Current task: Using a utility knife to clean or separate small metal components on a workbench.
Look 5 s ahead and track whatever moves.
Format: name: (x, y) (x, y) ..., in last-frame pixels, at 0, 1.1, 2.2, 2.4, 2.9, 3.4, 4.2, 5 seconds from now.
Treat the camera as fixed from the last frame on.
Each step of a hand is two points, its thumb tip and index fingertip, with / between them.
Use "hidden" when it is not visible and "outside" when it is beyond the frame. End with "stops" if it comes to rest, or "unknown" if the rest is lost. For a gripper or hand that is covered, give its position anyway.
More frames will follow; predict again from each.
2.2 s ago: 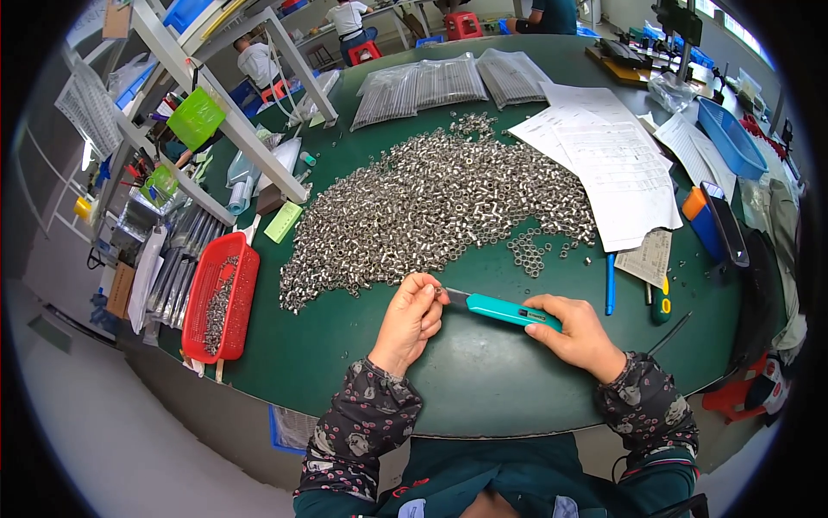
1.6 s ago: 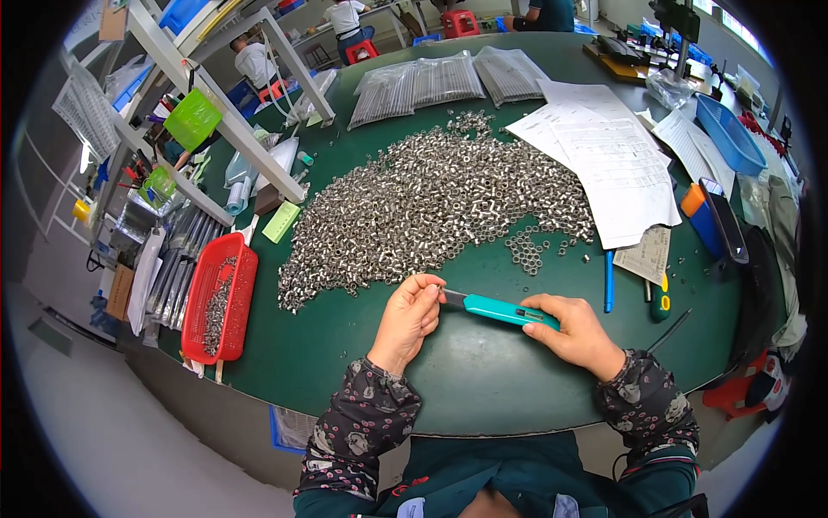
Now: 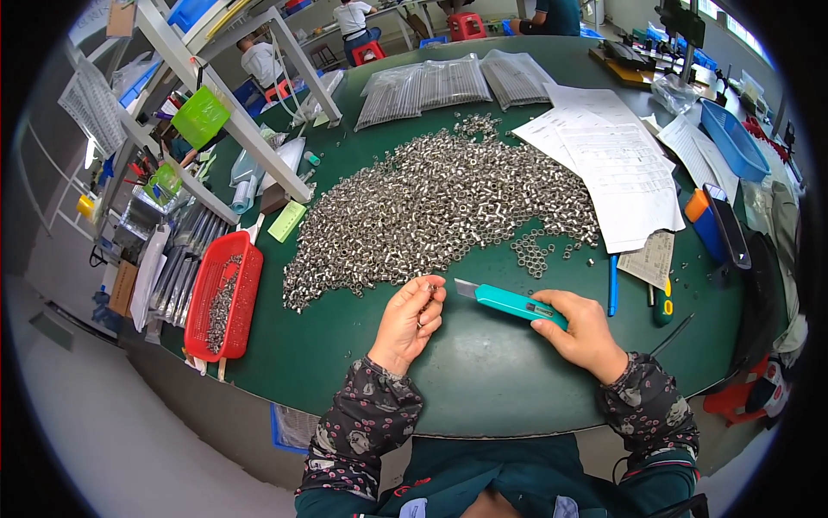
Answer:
teal utility knife: (511, 302) (521, 288) (508, 312) (506, 310) (506, 313) (572, 226) (560, 243) (507, 309)
handful of small metal rings: (432, 287) (439, 289) (445, 291) (444, 291) (442, 292) (448, 303) hidden (443, 284)
left hand: (427, 286)/(439, 280) (436, 288)/(442, 283) (447, 294)/(445, 285) (444, 294)/(443, 287) (439, 293)/(439, 287) (452, 278)/(451, 284) (530, 274)/(523, 268) (434, 279)/(441, 282)
right hand: (537, 324)/(539, 298) (541, 318)/(545, 292) (532, 331)/(530, 312) (535, 331)/(535, 306) (533, 332)/(532, 309) (584, 270)/(584, 252) (574, 276)/(577, 254) (532, 327)/(530, 309)

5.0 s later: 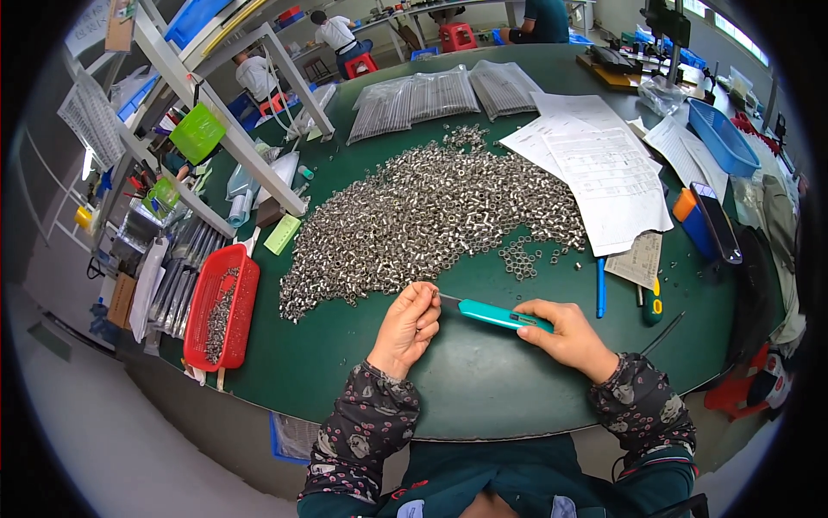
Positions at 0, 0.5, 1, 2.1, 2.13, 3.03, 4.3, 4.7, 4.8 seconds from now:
left hand: (425, 287)/(431, 290) (436, 295)/(434, 296) (425, 290)/(429, 296) (426, 290)/(429, 281) (427, 291)/(429, 282) (431, 296)/(437, 292) (430, 293)/(438, 302) stops

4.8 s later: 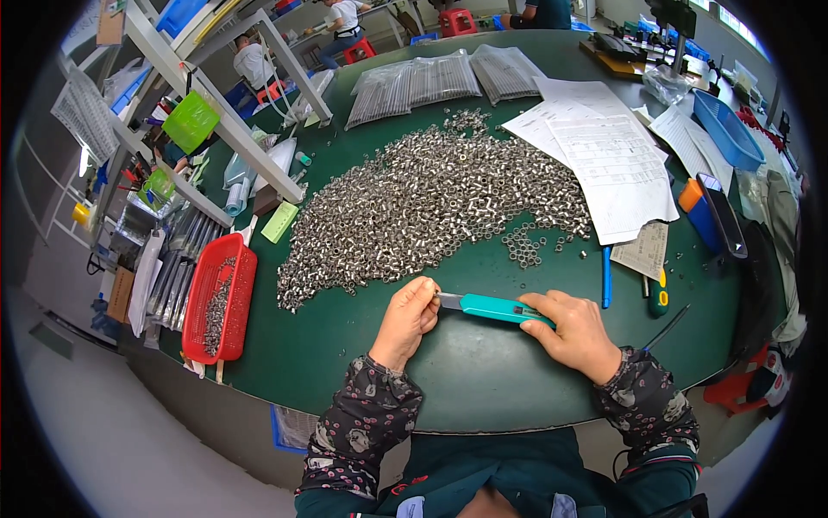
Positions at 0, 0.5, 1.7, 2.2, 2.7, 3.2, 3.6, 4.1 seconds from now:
teal utility knife: (498, 308) (498, 311) (498, 309) (498, 310) (516, 279) (517, 279) (503, 300) (501, 307)
left hand: (427, 280)/(437, 295) (427, 280)/(439, 292) (431, 283)/(437, 293) (430, 281)/(431, 299) (423, 277)/(430, 301) (429, 280)/(442, 283) (428, 281)/(439, 274) (435, 285)/(441, 281)
right hand: (528, 325)/(526, 304) (525, 328)/(523, 308) (527, 327)/(526, 305) (527, 327)/(526, 305) (544, 303)/(546, 276) (544, 306)/(543, 279) (533, 319)/(532, 295) (528, 326)/(525, 306)

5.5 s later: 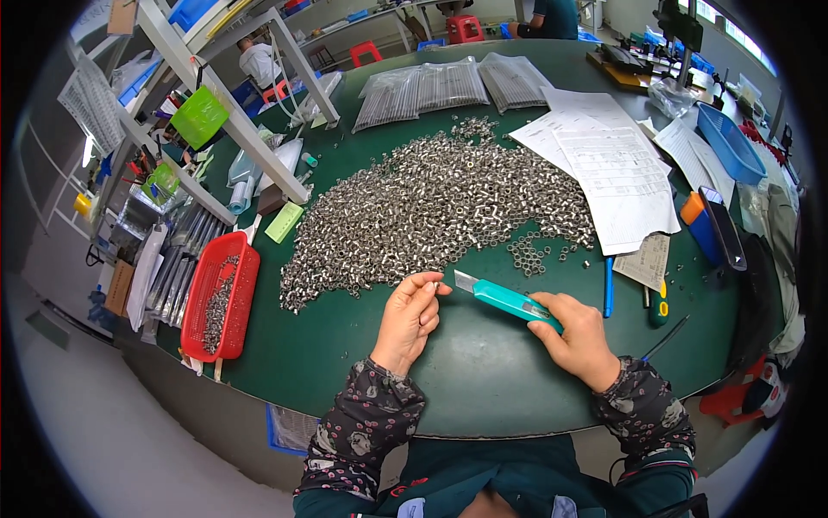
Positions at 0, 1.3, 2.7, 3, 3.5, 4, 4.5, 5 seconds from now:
teal utility knife: (508, 300) (499, 318) (557, 236) (539, 260) (504, 309) stops
handful of small metal rings: (435, 284) (437, 295) hidden (488, 277) (440, 284) (434, 286) (430, 290) (441, 292)
left hand: (430, 282)/(437, 278) (428, 281)/(441, 296) (532, 271)/(531, 265) (484, 274)/(488, 275) (431, 281)/(442, 279) (424, 277)/(441, 284) (419, 275)/(438, 287) (432, 280)/(445, 289)
right hand: (534, 325)/(536, 299) (525, 338)/(524, 317) (572, 273)/(568, 256) (554, 293)/(554, 273) (530, 330)/(527, 312) stops

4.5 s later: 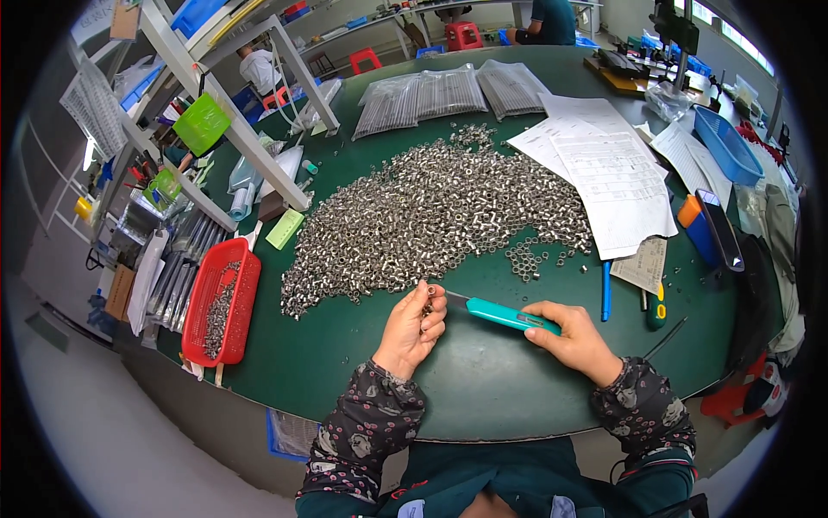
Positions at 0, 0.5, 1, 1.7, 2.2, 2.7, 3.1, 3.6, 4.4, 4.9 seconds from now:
left hand: (419, 281)/(437, 292) (431, 286)/(444, 294) (431, 286)/(443, 301) (428, 285)/(442, 278) (431, 289)/(439, 287) stops
right hand: (528, 335)/(526, 317) (527, 336)/(524, 319) (528, 337)/(526, 315) (532, 327)/(534, 302) (528, 334)/(528, 311) (528, 334)/(528, 311) (529, 337)/(526, 320) (526, 337)/(525, 315) (532, 329)/(533, 306) (528, 333)/(528, 313)

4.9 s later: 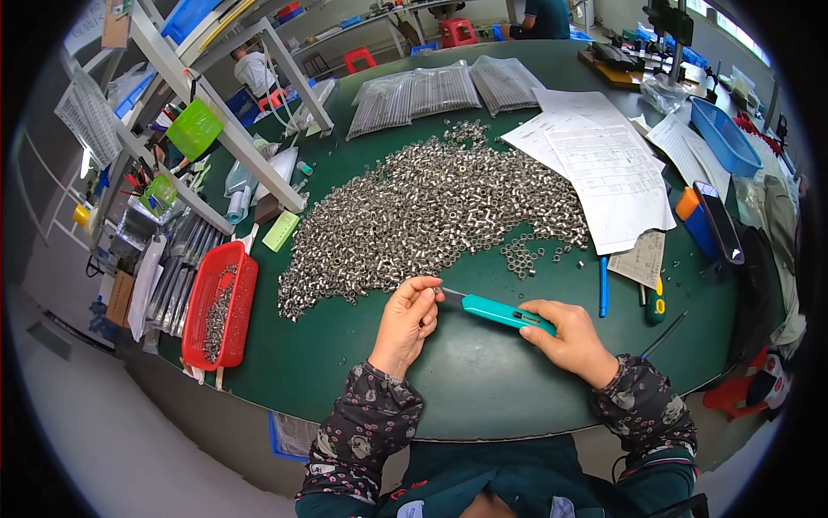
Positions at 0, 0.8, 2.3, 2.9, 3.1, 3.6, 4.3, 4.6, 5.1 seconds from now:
teal utility knife: (499, 312) (498, 309) (553, 244) (502, 308) (501, 310) (499, 315) (504, 303) (499, 312) (498, 318)
left hand: (431, 290)/(437, 282) (433, 292)/(437, 286) (520, 272)/(521, 261) (425, 288)/(432, 279) (429, 290)/(436, 281) (435, 292)/(439, 285) (425, 288)/(433, 283) (429, 290)/(435, 284) (432, 294)/(440, 293)
right hand: (524, 331)/(524, 311) (526, 332)/(529, 305) (568, 279)/(573, 255) (527, 329)/(526, 308) (526, 331)/(523, 312) (525, 333)/(522, 315) (529, 324)/(530, 300) (524, 332)/(523, 311) (525, 335)/(521, 315)

